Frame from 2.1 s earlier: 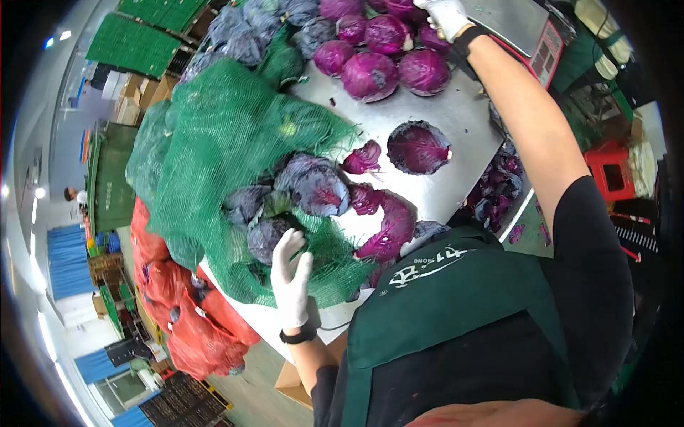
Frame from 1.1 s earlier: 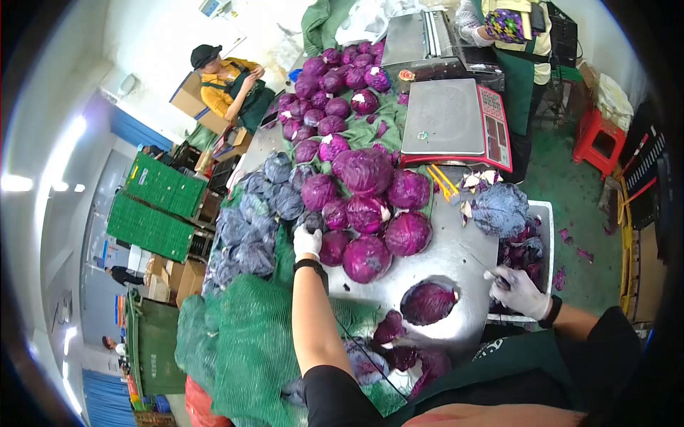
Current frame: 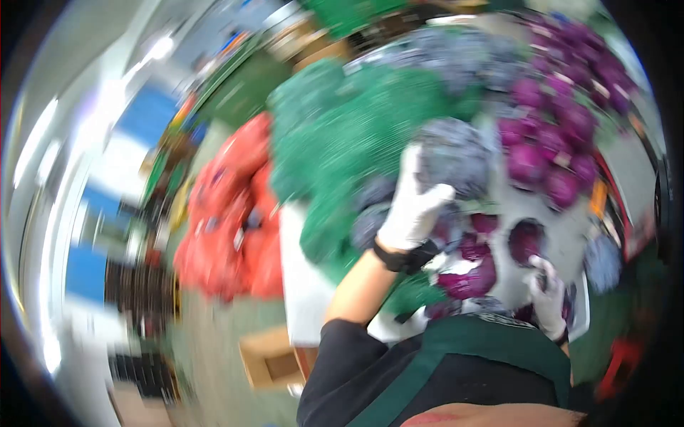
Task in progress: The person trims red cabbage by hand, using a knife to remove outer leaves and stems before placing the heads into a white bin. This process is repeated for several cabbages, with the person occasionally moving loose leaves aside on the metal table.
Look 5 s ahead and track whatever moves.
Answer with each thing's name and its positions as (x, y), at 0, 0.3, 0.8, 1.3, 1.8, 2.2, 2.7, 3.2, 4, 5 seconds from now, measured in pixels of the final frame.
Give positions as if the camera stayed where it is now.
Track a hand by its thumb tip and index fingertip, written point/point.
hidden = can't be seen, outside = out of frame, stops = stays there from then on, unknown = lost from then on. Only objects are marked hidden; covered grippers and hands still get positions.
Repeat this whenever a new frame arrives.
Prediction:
small knife: (542, 278) (499, 266) (464, 277) (470, 283) (460, 282) (452, 277) (510, 275) (534, 284) (521, 283) (472, 272)
small blue-grey cabbage: (451, 158) (285, 319) (283, 389) (301, 343) (318, 309) (337, 298) stops
red cabbage with pale stem: (455, 163) (455, 163) (455, 163) (455, 163) (455, 163) (455, 163) (455, 163) (456, 168) (470, 254) (464, 270)
green mesh sack: (358, 149) (358, 149) (358, 149) (358, 149) (358, 149) (358, 149) (358, 149) (358, 149) (390, 169) (449, 187)
left hand: (448, 193)/(427, 151) (276, 339)/(284, 310) (281, 399)/(281, 389) (300, 356)/(299, 344) (337, 319)/(305, 304) (355, 305)/(326, 287) (446, 254)/(444, 228) (478, 179)/(456, 146) (471, 275)/(469, 233) (475, 292)/(458, 252)
right hand: (531, 280)/(533, 262) (496, 277)/(491, 259) (463, 287)/(451, 273) (468, 295)/(459, 282) (462, 289)/(451, 278) (466, 290)/(458, 279) (510, 295)/(511, 276) (528, 301)/(530, 287) (516, 296)/(519, 275) (489, 293)/(492, 286)

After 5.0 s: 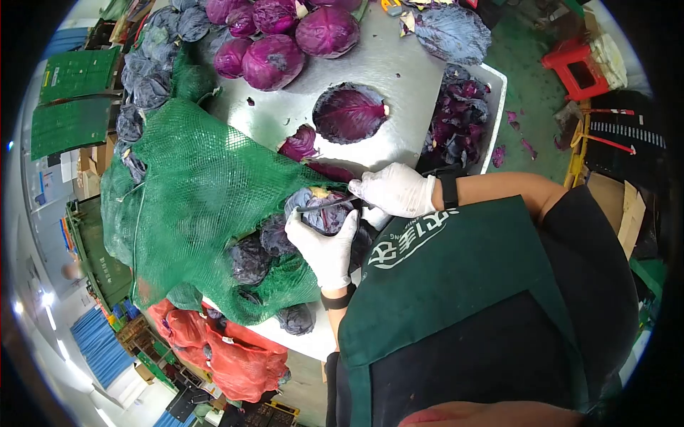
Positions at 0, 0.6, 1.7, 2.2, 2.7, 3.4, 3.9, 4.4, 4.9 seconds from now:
small knife: (329, 204) (350, 193) (385, 128) hidden hidden hidden (360, 129) (391, 71) (369, 80)
red cabbage with pale stem: (320, 212) (336, 228) (389, 151) (401, 159) (379, 173) (396, 164) (396, 155) (370, 160) (375, 146)
cupped purple cabbage leaf: (348, 113) (348, 113) (348, 113) (348, 113) (348, 113) (348, 113) (348, 113) (392, 67) (421, 77)
blue-grey outer cabbage leaf: hidden hidden (377, 101) (363, 103) (434, 25) stops
broad purple cabbage leaf: hidden hidden hidden hidden hidden hidden hidden (461, 126) (521, 119)
left hand: (353, 214)/(297, 208) (368, 234)/(311, 224) (392, 164)/(336, 131) (391, 178)/(351, 136) (372, 198)/(333, 144) (391, 180)/(341, 137) (397, 161)/(350, 128) (360, 178)/(320, 143) (355, 157)/(323, 128)
right hand: (366, 199)/(363, 188) (371, 192)/(367, 184) (401, 147)/(393, 133) (396, 103)/(375, 92) (373, 142)/(376, 131) (384, 136)/(387, 129) (404, 144)/(392, 131) (412, 107)/(409, 80) (383, 105)/(385, 109)

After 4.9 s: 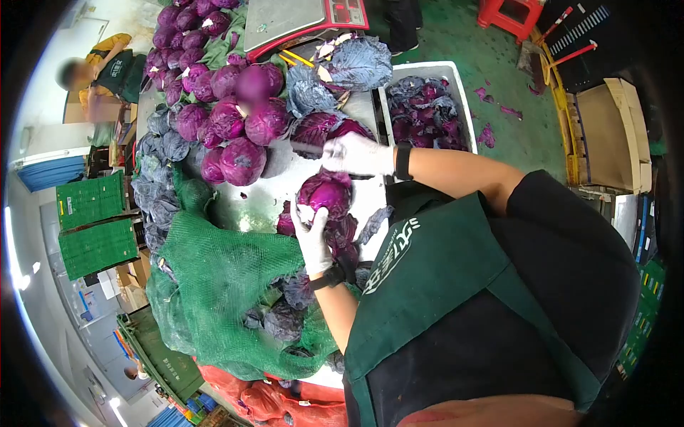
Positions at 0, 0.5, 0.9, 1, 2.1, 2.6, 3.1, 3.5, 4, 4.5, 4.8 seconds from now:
small knife: (308, 147) (321, 180) (314, 179) (317, 173) (312, 120) (306, 191) (335, 195) (335, 176) (351, 169) (334, 197) (333, 180)
red cabbage with pale stem: (324, 199) (326, 204) (326, 193) (321, 189) (341, 208) (345, 211) (342, 218) (344, 214) (336, 224) (329, 217) (326, 219)
broad purple cabbage leaf: (352, 133) (352, 133) (352, 133) (352, 133) (363, 120) hidden hidden hidden hidden hidden hidden
left hand: (323, 211)/(296, 198) (335, 217)/(299, 197) (346, 200)/(296, 184) (334, 200)/(288, 187) (367, 216)/(311, 199) (370, 225)/(317, 199) (367, 232)/(314, 208) (367, 226)/(319, 202) (363, 233)/(307, 222) (349, 226)/(299, 212) (337, 236)/(298, 215)
right hand: (327, 161)/(331, 163) (337, 188)/(323, 175) (351, 183)/(326, 162) (355, 181)/(328, 159) (339, 140)/(321, 132) (333, 191)/(332, 180) (343, 215)/(334, 194) (338, 189)/(342, 181) (355, 181)/(347, 168) (353, 206)/(325, 187) (351, 190)/(324, 176)

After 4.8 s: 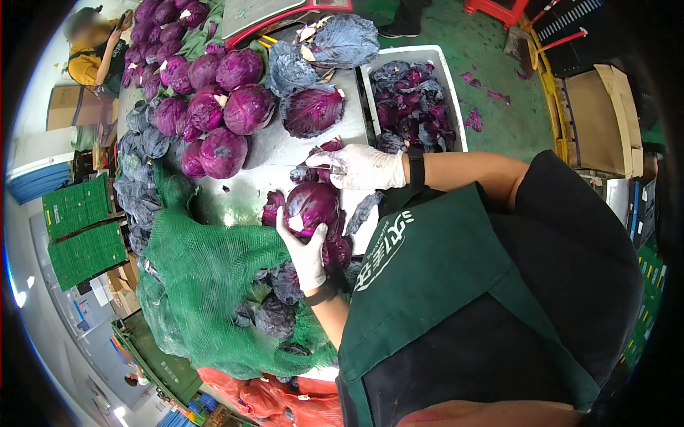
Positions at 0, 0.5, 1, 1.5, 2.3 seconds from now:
small knife: (317, 167) (304, 163) (315, 168) (313, 176) hidden
red cabbage with pale stem: (312, 209) (304, 209) (314, 193) (310, 196) (316, 182)
left hand: (325, 226)/(283, 206) (312, 217)/(279, 207) (336, 196)/(286, 185) (335, 201)/(274, 189) (339, 191)/(284, 176)
right hand: (338, 176)/(308, 163) (339, 176)/(328, 160) (327, 184)/(309, 164) (351, 186)/(327, 173) (314, 143)/(293, 137)

